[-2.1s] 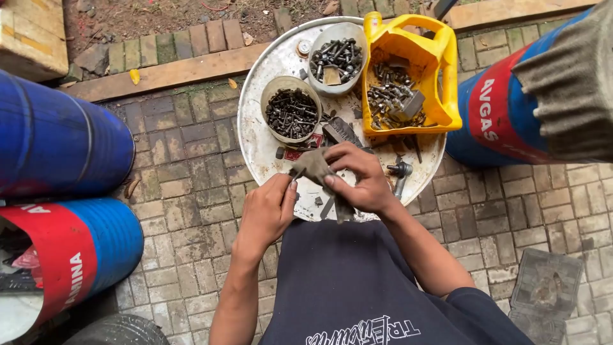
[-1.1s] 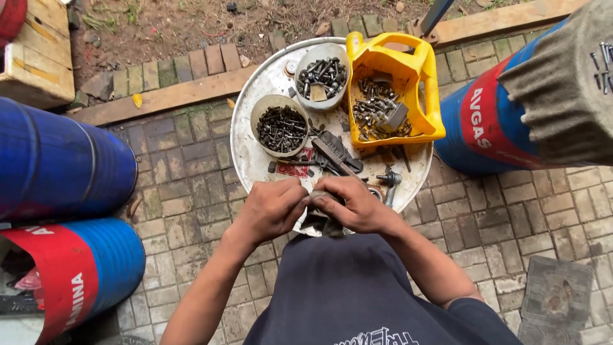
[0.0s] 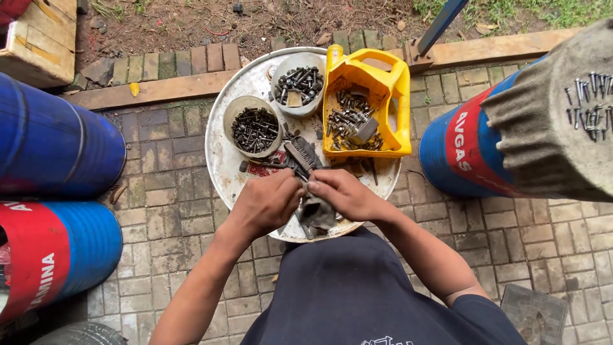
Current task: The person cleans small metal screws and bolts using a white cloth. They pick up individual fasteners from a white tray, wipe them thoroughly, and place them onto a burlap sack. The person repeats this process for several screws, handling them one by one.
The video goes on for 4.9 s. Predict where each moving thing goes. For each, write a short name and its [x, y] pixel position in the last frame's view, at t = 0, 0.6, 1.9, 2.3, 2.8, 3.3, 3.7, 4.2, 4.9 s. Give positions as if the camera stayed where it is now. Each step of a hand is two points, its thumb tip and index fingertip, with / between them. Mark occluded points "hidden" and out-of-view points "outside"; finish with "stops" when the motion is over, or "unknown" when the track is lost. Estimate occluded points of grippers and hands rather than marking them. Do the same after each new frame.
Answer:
dirty grey-brown rag: [317, 212] [376, 217] [398, 186] [405, 171] [428, 156] [399, 184] [321, 213] [303, 182] [425, 212]
long steel bolt: hidden hidden [350, 177] [342, 176] [344, 173] [343, 174] [304, 183] [264, 192] [547, 216]
left hand: [299, 189]/[292, 192] [332, 194]/[321, 198] [357, 178]/[348, 172] [345, 175]/[347, 170] [355, 185]/[348, 163] [346, 190]/[341, 158] [308, 207]/[306, 190] [263, 189]/[263, 182] [551, 232]/[550, 201]
right hand: [311, 184]/[315, 197] [338, 173]/[352, 195] [360, 159]/[347, 180] [369, 152]/[354, 168] [377, 150]/[363, 151] [347, 171]/[342, 186] [308, 188]/[320, 212] [294, 196]/[294, 182] [593, 250]/[588, 245]

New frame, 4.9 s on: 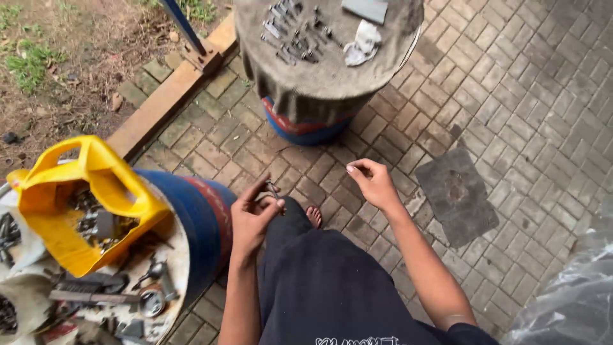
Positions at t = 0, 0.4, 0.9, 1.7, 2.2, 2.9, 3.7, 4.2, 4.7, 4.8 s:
long steel bolt: [273, 191] [321, 114] [347, 37] [415, 10] outside outside outside outside stops
white cloth with dark print: [361, 44] [361, 44] [352, 53] outside outside outside outside outside outside outside
left hand: [283, 202]/[268, 175] [330, 125]/[315, 102] [360, 44]/[339, 25] [428, 11]/[399, 3] outside outside outside outside outside outside
right hand: [351, 168]/[348, 165] [347, 87]/[346, 87] [358, 53]/[358, 51] outside outside outside outside outside outside outside

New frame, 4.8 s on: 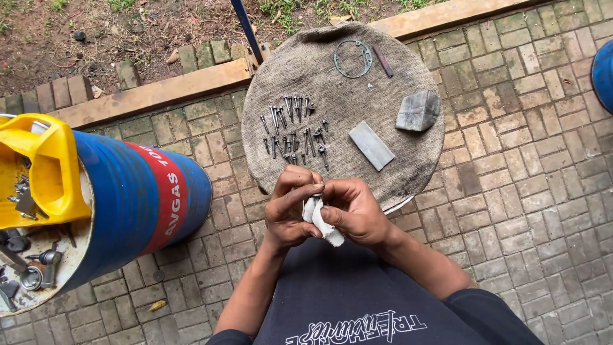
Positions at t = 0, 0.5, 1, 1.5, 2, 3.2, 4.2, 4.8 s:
long steel bolt: [314, 206] [317, 218] [321, 206] [313, 200] [322, 187] [320, 190] hidden hidden
white cloth with dark print: [323, 219] [330, 222] [329, 218] [337, 206] [329, 193] [332, 183] [338, 184] [369, 180]
left hand: [323, 236]/[322, 188] [319, 245]/[324, 194] [335, 239]/[329, 190] [321, 225]/[312, 176] [333, 206]/[318, 166] [318, 191]/[317, 192] [339, 191]/[338, 192] [362, 191]/[363, 195]
right hand: [315, 209]/[311, 203] [325, 201]/[315, 208] [326, 203]/[329, 210] [345, 193]/[331, 197] [321, 202]/[317, 193] [328, 188]/[336, 191] [341, 176]/[347, 195] [372, 195]/[377, 188]

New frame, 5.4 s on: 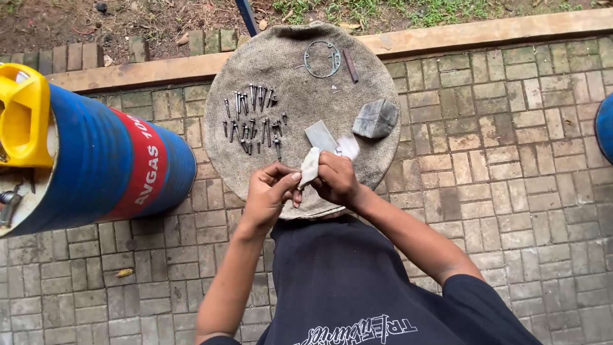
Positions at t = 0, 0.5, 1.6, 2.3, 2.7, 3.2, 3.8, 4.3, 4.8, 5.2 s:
long steel bolt: [298, 178] [312, 176] [302, 168] [300, 172] hidden hidden hidden hidden [287, 165] hidden
white cloth with dark print: [315, 165] [328, 171] [313, 165] [307, 168] [303, 172] [304, 173] [301, 173] [300, 181] [302, 163] [310, 170]
left hand: [298, 175]/[299, 174] [301, 185]/[301, 180] [294, 172]/[299, 172] [292, 178]/[294, 176] [293, 175]/[292, 178] [287, 166]/[291, 163] [292, 168]/[289, 171] [288, 175]/[292, 176] [277, 170]/[273, 172] [293, 178]/[293, 179]
right hand: [307, 172]/[319, 180] [348, 172]/[343, 179] [311, 164]/[315, 176] [303, 177]/[310, 174] [305, 168]/[318, 183] [311, 166]/[321, 175] [303, 162]/[314, 180] [303, 177]/[315, 182] [312, 159]/[320, 173] [304, 172]/[308, 177]

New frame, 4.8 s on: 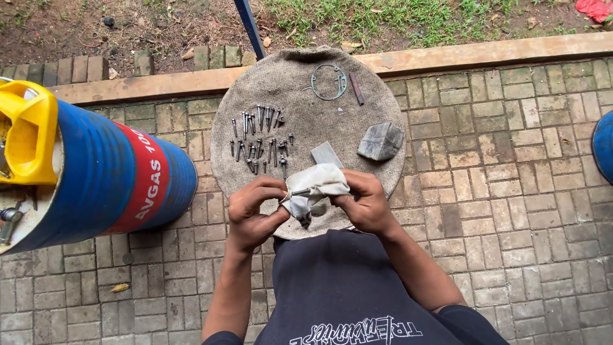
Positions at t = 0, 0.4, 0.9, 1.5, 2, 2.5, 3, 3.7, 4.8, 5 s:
long steel bolt: [300, 193] hidden hidden hidden hidden [317, 192] [315, 206] [314, 193] hidden hidden
white cloth with dark print: [315, 191] [323, 199] [321, 201] [321, 199] [323, 197] [322, 194] [329, 201] [324, 197] [329, 223] [330, 229]
left hand: [289, 197]/[286, 200] [306, 206]/[307, 208] [305, 201]/[309, 203] [305, 198]/[310, 201] [314, 203]/[319, 205] [309, 197]/[295, 198] [319, 211]/[312, 212] [313, 197]/[304, 198] [322, 220]/[319, 211] [320, 224]/[320, 214]
right hand: [325, 187]/[332, 201] [318, 202]/[321, 205] [321, 202]/[328, 203] [318, 195]/[337, 202] [319, 181]/[328, 209] [329, 185]/[327, 185] [320, 202]/[331, 205] [325, 192]/[323, 193] [335, 203]/[339, 220] [331, 216]/[341, 228]

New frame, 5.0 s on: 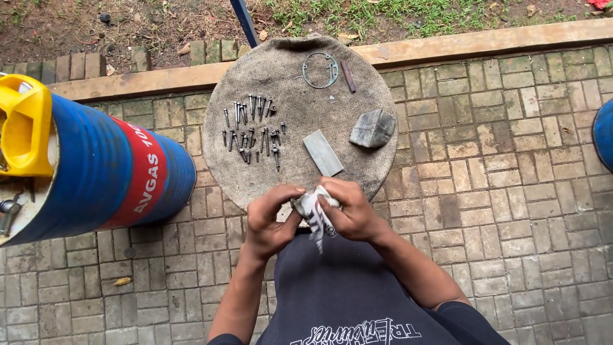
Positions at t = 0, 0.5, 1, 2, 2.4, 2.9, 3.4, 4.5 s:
long steel bolt: hidden hidden [314, 210] [178, 237] [52, 292] outside outside outside
white cloth with dark print: [316, 210] [325, 209] [320, 214] [295, 187] [297, 187] [297, 187] hidden hidden
left hand: [305, 203]/[303, 192] [317, 215]/[314, 215] [297, 213]/[296, 206] [169, 237]/[167, 229] [49, 293]/[43, 282] outside outside outside
right hand: [315, 195]/[326, 208] [327, 192]/[334, 212] [327, 199]/[332, 215] [296, 180]/[306, 175] [127, 235]/[130, 223] outside outside outside/[7, 192]

